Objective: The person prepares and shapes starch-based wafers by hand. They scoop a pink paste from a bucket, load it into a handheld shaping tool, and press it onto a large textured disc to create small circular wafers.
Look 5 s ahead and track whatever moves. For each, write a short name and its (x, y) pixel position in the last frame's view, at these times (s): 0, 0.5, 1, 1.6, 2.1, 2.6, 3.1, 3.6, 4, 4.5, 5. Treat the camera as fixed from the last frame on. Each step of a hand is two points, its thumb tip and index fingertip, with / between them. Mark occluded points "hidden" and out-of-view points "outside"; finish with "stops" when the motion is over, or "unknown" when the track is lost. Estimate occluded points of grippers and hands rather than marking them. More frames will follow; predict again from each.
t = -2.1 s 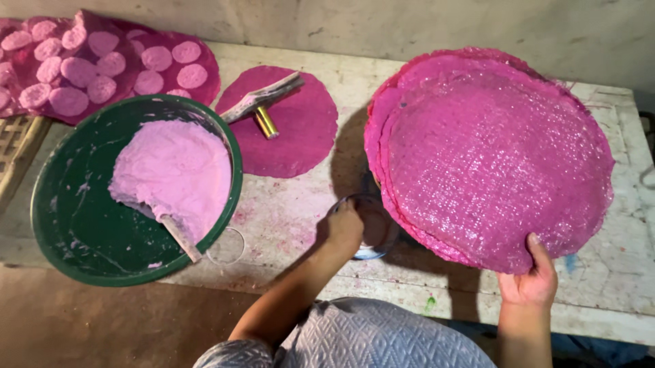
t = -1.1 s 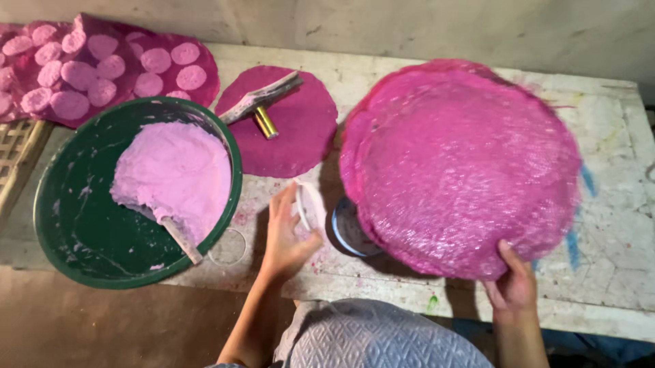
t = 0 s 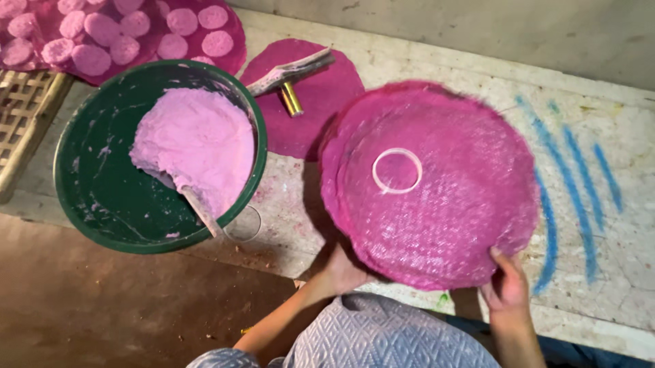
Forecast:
stack of magenta mesh discs: (430, 185) (444, 174) (405, 195) (391, 195) stops
white plastic ring: (397, 171) (408, 162) (374, 180) (369, 195) stops
wooden hand press with brass nozzle: (287, 75) (287, 75) (287, 75) (287, 75) (283, 96) (322, 48) (353, 322) (327, 283) (383, 275) (359, 268) (296, 253)
left hand: (347, 225)/(382, 230) (331, 199)/(348, 196) (342, 218)/(333, 197) (302, 233)/(287, 219) (187, 286)/(172, 277) (191, 267)/(170, 227) (304, 334)/(326, 300) (331, 303)/(339, 283) (380, 315)/(394, 292) (364, 319)/(377, 290) (294, 300)/(310, 270)
right hand: (492, 250)/(493, 227) (502, 247)/(508, 223) (464, 248)/(468, 234) (407, 203)/(415, 183) (279, 93)/(270, 65) (327, 97)/(344, 81) outside/(391, 307) outside/(516, 346) (503, 260)/(500, 235) (527, 312)/(502, 326) (393, 261)/(354, 268)

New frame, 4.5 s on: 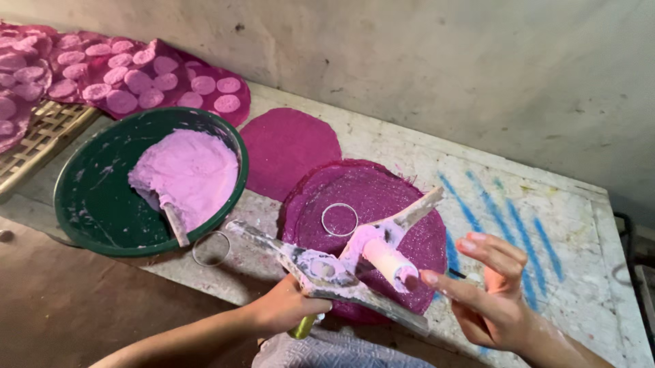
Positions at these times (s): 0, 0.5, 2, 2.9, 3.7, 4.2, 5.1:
wooden hand press with brass nozzle: (330, 272) (277, 249) (72, 212) (106, 190) (97, 167) (92, 168) (97, 185)
wooden spatula: (176, 225) (176, 225) hidden (136, 178) (187, 181) (206, 185) (173, 194)
left hand: (327, 306)/(342, 286) (272, 280)/(289, 259) (83, 203)/(57, 192) (112, 196)/(97, 170) (98, 173)/(82, 150) (84, 165)/(43, 118) (95, 175)/(80, 154)
right hand: (446, 284)/(424, 280) (356, 238)/(327, 233) (174, 225)/(175, 214) (144, 179)/(126, 179) (177, 199)/(181, 185) (197, 194)/(196, 188) (174, 188)/(177, 188)

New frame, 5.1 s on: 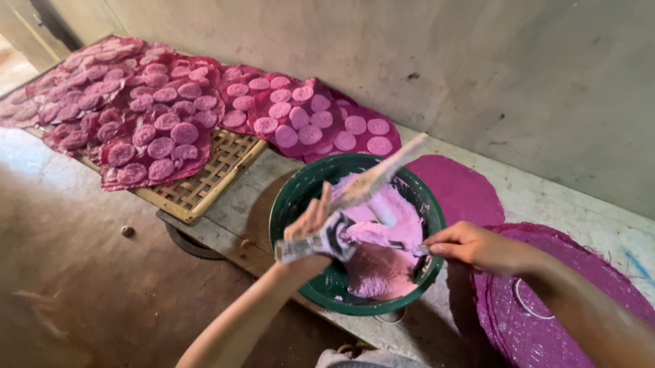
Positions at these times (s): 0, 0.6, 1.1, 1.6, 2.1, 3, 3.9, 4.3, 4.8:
wooden hand press with brass nozzle: (338, 230) (328, 237) (302, 217) (326, 204) (348, 209) (627, 364) (636, 321) (630, 304) (579, 289)
wooden spatula: (394, 243) (373, 242) (368, 220) (368, 224) (410, 223) stops
left hand: (345, 223)/(342, 203) (343, 250)/(340, 222) (329, 220)/(307, 193) (336, 208)/(323, 187) (358, 242)/(360, 223) outside/(620, 364) (556, 261)/(551, 251) (545, 235)/(554, 233) (489, 227)/(503, 231)
right hand: (423, 245)/(414, 242) (436, 254)/(417, 235) (417, 250)/(399, 218) (392, 247)/(381, 229) (435, 224)/(436, 183) outside outside outside/(652, 361) (626, 304)/(610, 339)

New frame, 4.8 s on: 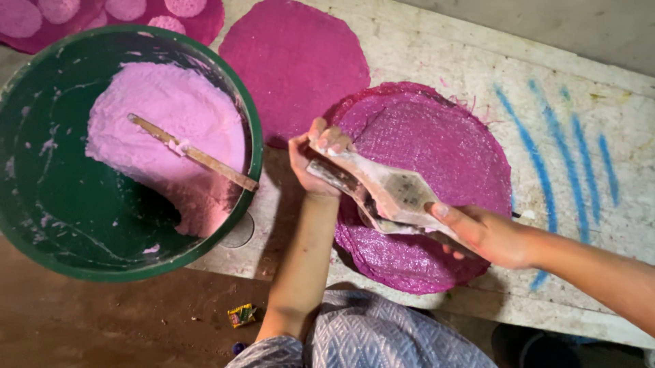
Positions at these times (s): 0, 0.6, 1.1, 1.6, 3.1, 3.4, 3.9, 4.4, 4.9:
wooden hand press with brass nozzle: (394, 197) (393, 182) (404, 178) (413, 177) (399, 150) (381, 155) (384, 136) (396, 138) (400, 129)
left hand: (293, 141)/(313, 141) (307, 112)/(322, 122) (325, 111)/(338, 121) (313, 98)/(365, 97) (297, 81)/(325, 102) (278, 99)/(305, 116) (288, 75)/(314, 96) (307, 83)/(327, 100) (314, 68)/(351, 64)
right hand: (434, 207)/(430, 235) (436, 200)/(425, 209) (448, 196)/(438, 215) (454, 208)/(437, 192) (440, 156)/(440, 186) (415, 160)/(431, 193) (417, 149)/(421, 163) (429, 147)/(442, 173) (438, 141)/(443, 166)

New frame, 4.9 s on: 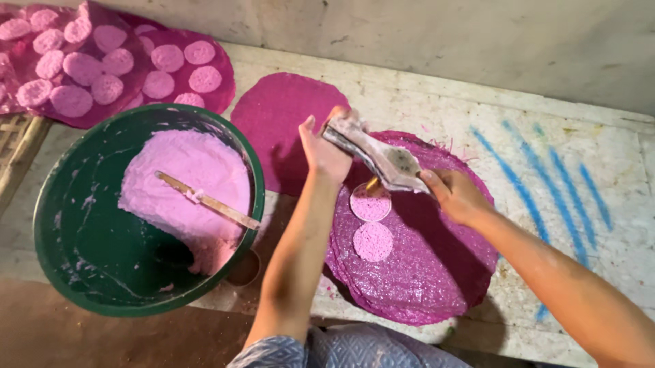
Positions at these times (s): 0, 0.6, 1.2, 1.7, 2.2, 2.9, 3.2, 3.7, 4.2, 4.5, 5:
white plastic ring: (370, 202) (370, 202) (372, 208) (371, 204) (402, 172) stops
wooden hand press with brass nozzle: (389, 164) (434, 169) (508, 211) (530, 218) (490, 230) outside (59, 356) (8, 339) (9, 227) (15, 182) (31, 279)
wooden spatula: (208, 200) (208, 200) (208, 200) (208, 200) (208, 200) (208, 200) (208, 200) (208, 200) (208, 200) (208, 200) (211, 223)
green basin of pink paste: (149, 210) (149, 210) (149, 210) (149, 210) (149, 210) (149, 210) (149, 210) (157, 217) (184, 210) (145, 225) (117, 231)
left hand: (311, 118)/(341, 113) (358, 220)/(364, 196) (381, 223)/(374, 194) (391, 224)/(369, 181) (456, 281)/(475, 214) outside/(220, 314) outside/(89, 323) (7, 336)/(40, 303) (36, 242)/(56, 229) (41, 200)/(53, 190) (73, 274)/(39, 265)
right hand: (423, 173)/(432, 195) (470, 195)/(446, 210) (528, 253)/(484, 253) (539, 265)/(493, 263) (505, 293)/(500, 263) outside (210, 255)/(192, 241) (159, 123)/(160, 90) (261, 165)/(270, 170) (241, 222)/(245, 207) (226, 230)/(201, 223)

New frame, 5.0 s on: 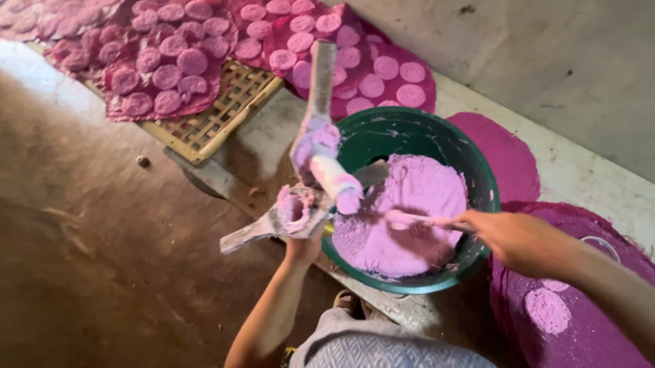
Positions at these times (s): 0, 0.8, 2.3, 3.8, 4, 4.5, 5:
wooden hand press with brass nozzle: (302, 204) (311, 192) (347, 192) (404, 210) (378, 211) (375, 206) (364, 177)
wooden spatula: (435, 222) (404, 247) (443, 245) (418, 219) (423, 224) (411, 219) (387, 226)
left hand: (326, 214)/(313, 196) (334, 197)/(329, 186) (363, 188)/(347, 170) (420, 227)/(418, 208) (392, 220)/(384, 195) (385, 213)/(381, 181) (368, 187)/(361, 160)
right hand: (488, 237)/(453, 220) (416, 257)/(394, 243) (493, 265)/(470, 251) (461, 234)/(447, 220) (478, 247)/(457, 224) (449, 235)/(429, 215) (431, 257)/(421, 230)

